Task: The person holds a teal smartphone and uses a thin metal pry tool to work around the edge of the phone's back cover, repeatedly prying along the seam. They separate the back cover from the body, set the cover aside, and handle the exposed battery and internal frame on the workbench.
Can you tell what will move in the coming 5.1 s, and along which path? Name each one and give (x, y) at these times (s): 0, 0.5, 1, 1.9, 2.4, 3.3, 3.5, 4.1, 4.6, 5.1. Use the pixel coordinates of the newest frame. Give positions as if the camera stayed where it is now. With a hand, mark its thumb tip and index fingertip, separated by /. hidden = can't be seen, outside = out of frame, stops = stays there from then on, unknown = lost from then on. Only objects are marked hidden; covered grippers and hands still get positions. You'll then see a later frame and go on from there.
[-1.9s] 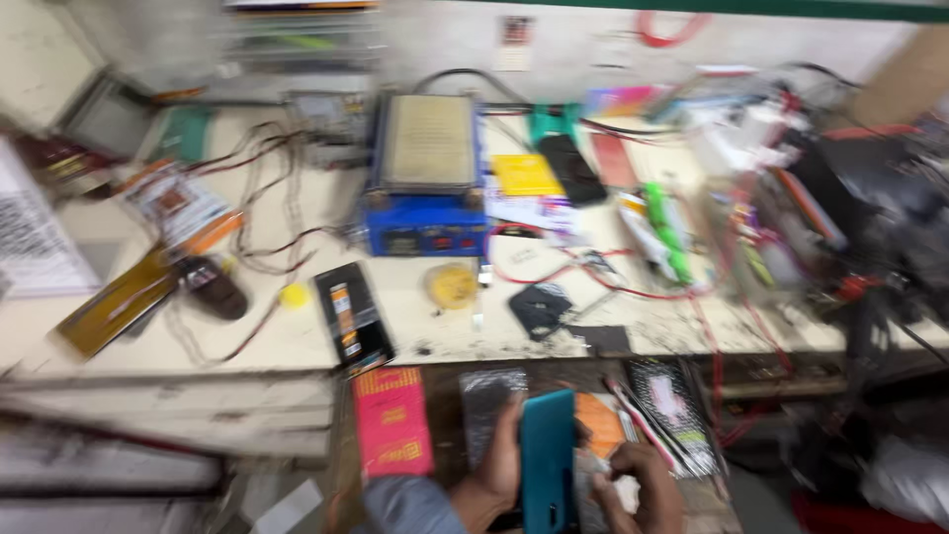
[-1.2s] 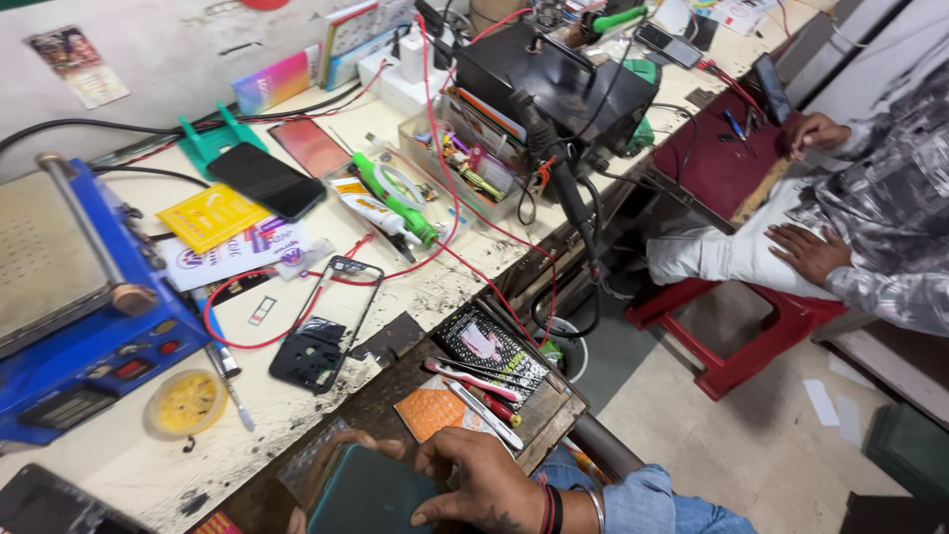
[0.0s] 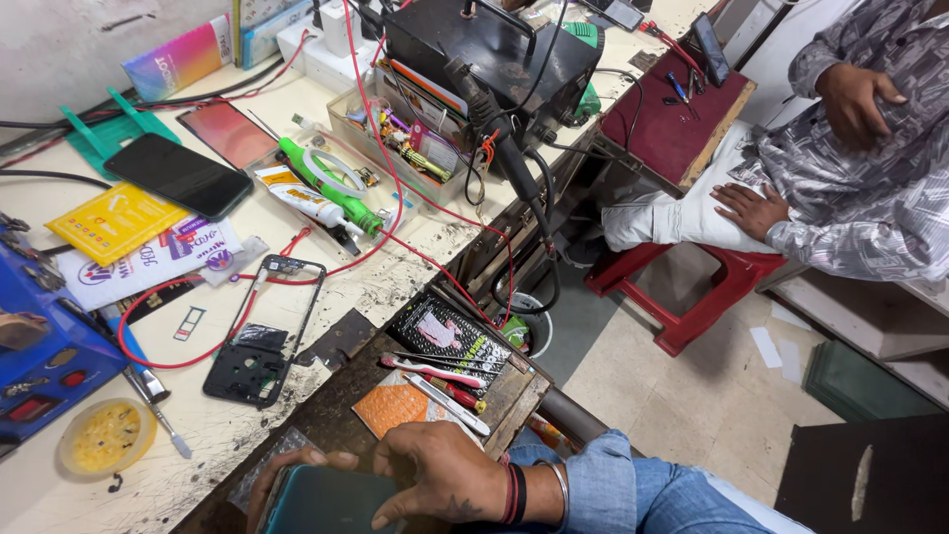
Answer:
teal smartphone: (329, 507) (326, 506) (330, 509) (327, 515) (329, 520) (326, 519) (319, 523) (319, 523) (311, 527) (331, 522)
left hand: (311, 482)/(321, 449) (313, 482)/(321, 449) (305, 470)/(326, 447) (246, 522)/(314, 449) (249, 519)/(311, 452) (246, 529)/(312, 452) (278, 505)/(312, 459) (257, 518)/(305, 463) (261, 510)/(262, 469) outside/(298, 452)
right hand: (380, 529)/(385, 472) (375, 524)/(374, 471) (370, 527)/(381, 478) (372, 529)/(390, 483) (373, 531)/(391, 485) (371, 530)/(390, 488) (366, 533)/(367, 481) outside/(386, 481) outside/(367, 487) outside/(352, 466)

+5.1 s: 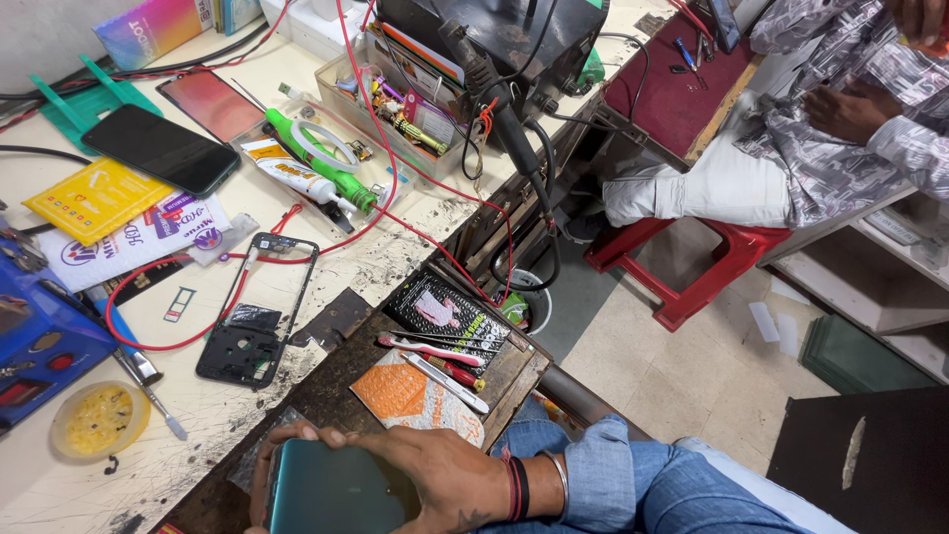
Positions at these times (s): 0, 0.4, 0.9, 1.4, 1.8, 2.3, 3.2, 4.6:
teal smartphone: (338, 490) (341, 491) (366, 485) (390, 465) (390, 412) (395, 435) (395, 463) (421, 466)
left hand: (252, 525)/(303, 422) (284, 477)/(309, 424) (274, 519)/(313, 419) (272, 501)/(374, 431) (350, 473)/(388, 420) (372, 495)/(377, 430) (379, 503)/(382, 455) (399, 489)/(395, 456)
right hand: outside/(358, 436) outside/(353, 445) outside/(371, 445) (448, 457)/(405, 408) (423, 404)/(406, 360) (418, 409)/(419, 387) (422, 444)/(404, 418) (459, 447)/(441, 432)

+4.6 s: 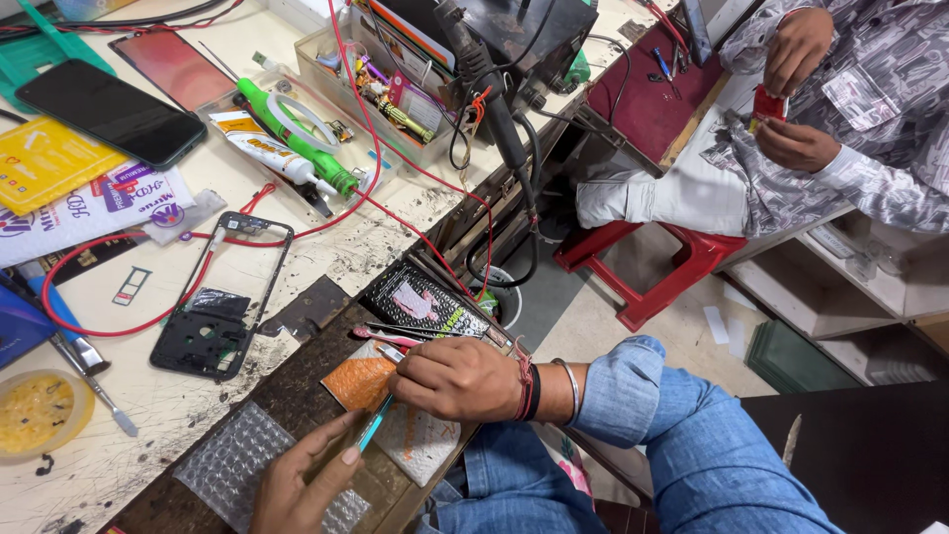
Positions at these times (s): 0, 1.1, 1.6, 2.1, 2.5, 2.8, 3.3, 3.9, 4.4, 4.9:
left hand: (353, 444)/(350, 416) (335, 441)/(348, 415) (335, 443)/(349, 414) (336, 443)/(349, 416) (336, 443)/(349, 416) (337, 445)/(349, 417) (340, 447)/(352, 417) (350, 460)/(361, 416) (358, 470)/(369, 416) (360, 462)/(354, 400)
right hand: (416, 396)/(399, 381) (397, 393)/(410, 355) (400, 395)/(413, 357) (396, 395)/(415, 358) (398, 396)/(415, 358) (398, 397)/(417, 359) (402, 403)/(414, 364) (404, 404)/(419, 355) (413, 417)/(428, 362) (390, 452)/(400, 336)

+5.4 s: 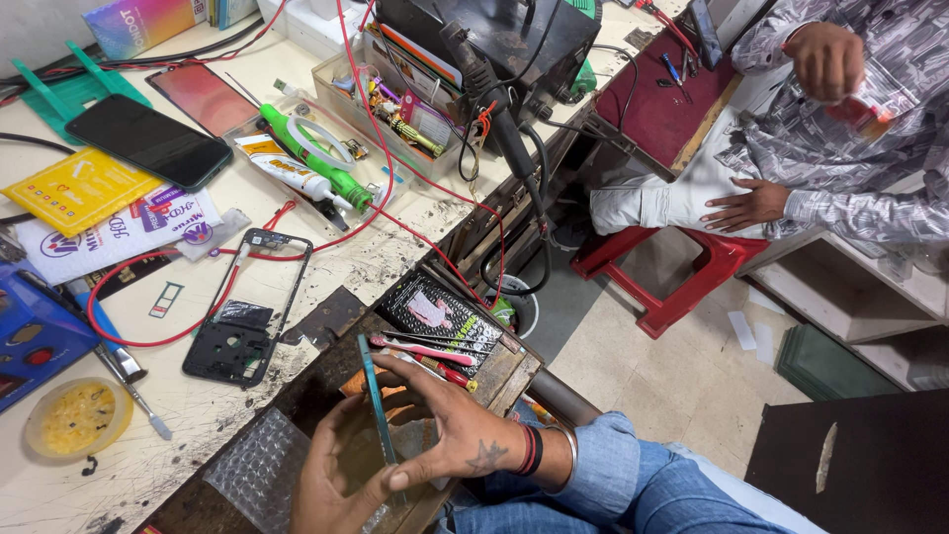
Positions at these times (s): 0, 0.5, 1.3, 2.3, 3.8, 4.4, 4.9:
teal smartphone: (378, 411) (365, 411) (368, 413) (365, 422) (422, 411) (433, 424) (412, 435)
left hand: (393, 465)/(358, 398) (391, 465)/(351, 392) (393, 465)/(346, 391) (403, 469)/(358, 398) (414, 438)/(374, 385) (415, 455)/(397, 395) (429, 451)/(384, 399)
right hand: (396, 486)/(375, 356) (396, 502)/(365, 369) (405, 497)/(364, 371) (411, 502)/(365, 388) (478, 376)/(437, 353) (453, 398)/(453, 401) (406, 354)/(411, 398)

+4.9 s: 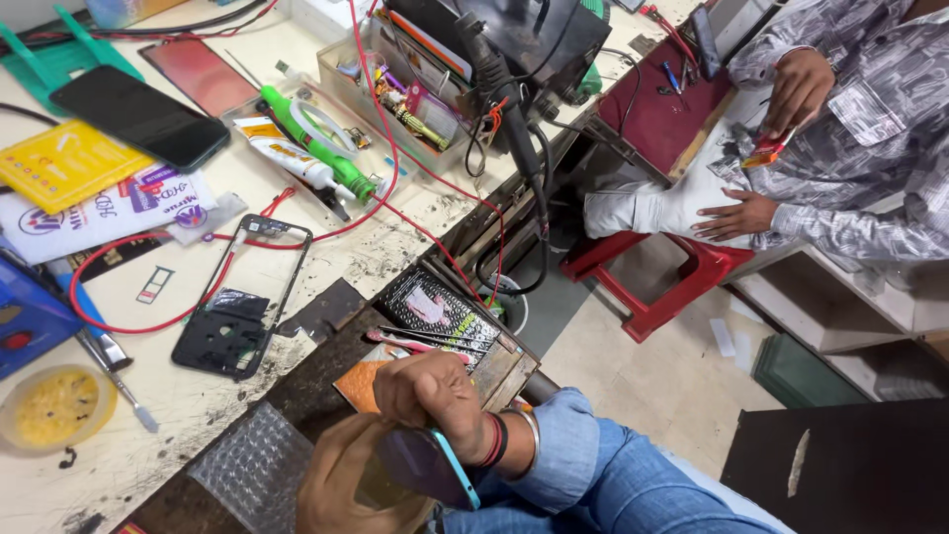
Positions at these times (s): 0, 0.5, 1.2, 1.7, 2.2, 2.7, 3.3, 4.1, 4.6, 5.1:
teal smartphone: (423, 466) (422, 461) (424, 468) (427, 468) (428, 472) (427, 474) (423, 452) (416, 494) stops
left hand: (436, 478)/(391, 423) (433, 473)/(392, 418) (433, 491)/(395, 422) (433, 489)/(398, 422) (432, 491)/(401, 421) (431, 499)/(402, 424) (437, 500)/(396, 420) (421, 514)/(413, 429) stops
right hand: (424, 383)/(423, 426) (434, 357)/(427, 416) (425, 354)/(424, 419) (430, 369)/(432, 419) (432, 373)/(439, 420) (431, 371)/(439, 421) (434, 376)/(414, 399) (393, 482)/(421, 444) (412, 471)/(417, 431) (414, 437)/(418, 413)

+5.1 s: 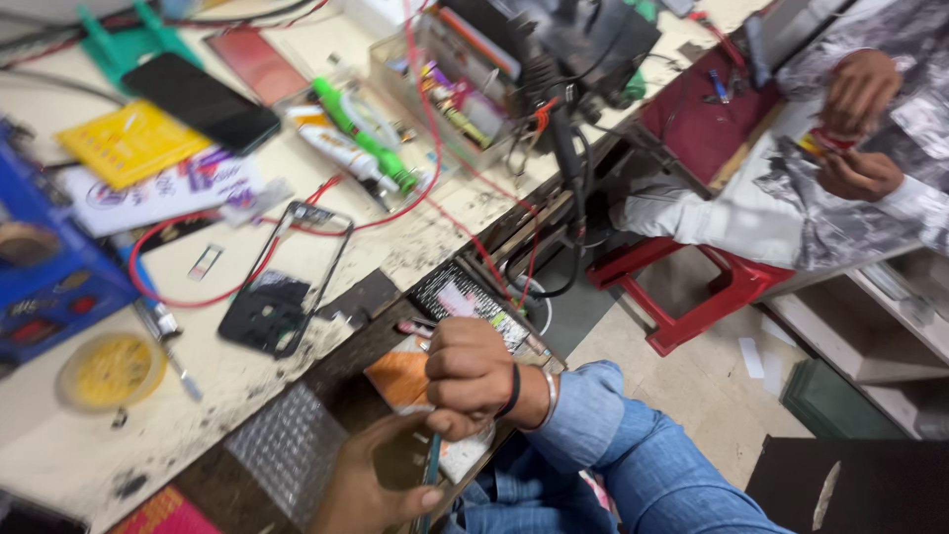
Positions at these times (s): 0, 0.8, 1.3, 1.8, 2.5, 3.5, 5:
teal smartphone: (430, 467) (418, 437) (422, 430) (418, 422) (418, 423) (387, 422) (366, 395)
left hand: (435, 497)/(432, 418) (434, 475)/(433, 413) (434, 474)/(435, 411) (428, 465)/(434, 402) (431, 464)/(434, 402) (399, 473)/(396, 398) (392, 441)/(357, 375)
right hand: (432, 414)/(436, 394) (415, 358)/(422, 354) (418, 336)/(430, 346) (405, 311)/(414, 339) (393, 308)/(409, 329) (394, 383)/(387, 353) (414, 466)/(391, 381)

